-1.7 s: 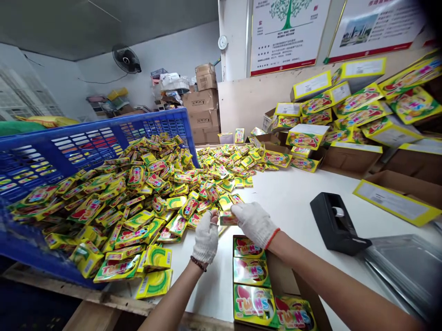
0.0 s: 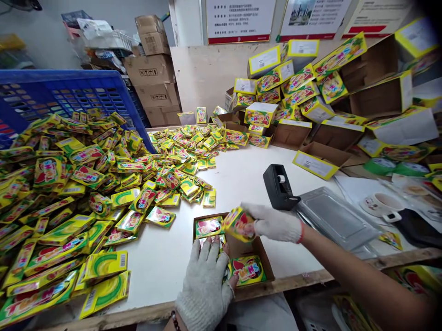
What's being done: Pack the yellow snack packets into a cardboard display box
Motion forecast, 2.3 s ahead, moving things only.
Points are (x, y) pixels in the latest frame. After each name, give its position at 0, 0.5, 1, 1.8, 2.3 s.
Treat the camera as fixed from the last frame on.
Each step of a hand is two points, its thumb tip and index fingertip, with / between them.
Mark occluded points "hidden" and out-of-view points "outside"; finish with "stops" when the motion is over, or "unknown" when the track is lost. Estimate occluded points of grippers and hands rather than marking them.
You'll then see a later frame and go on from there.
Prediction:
yellow snack packet: (239, 223) (241, 241) (239, 247) stops
yellow snack packet: (161, 217) (161, 217) (161, 217) (209, 219) (235, 222)
left hand: (235, 275)/(229, 249) (230, 277)/(224, 250) (209, 259)/(210, 238) (197, 236)/(201, 215) (228, 260)/(219, 233)
right hand: (248, 228)/(241, 220) (238, 242)/(237, 238) (245, 249)/(234, 240) (213, 203)/(215, 216) (237, 219)/(233, 217)

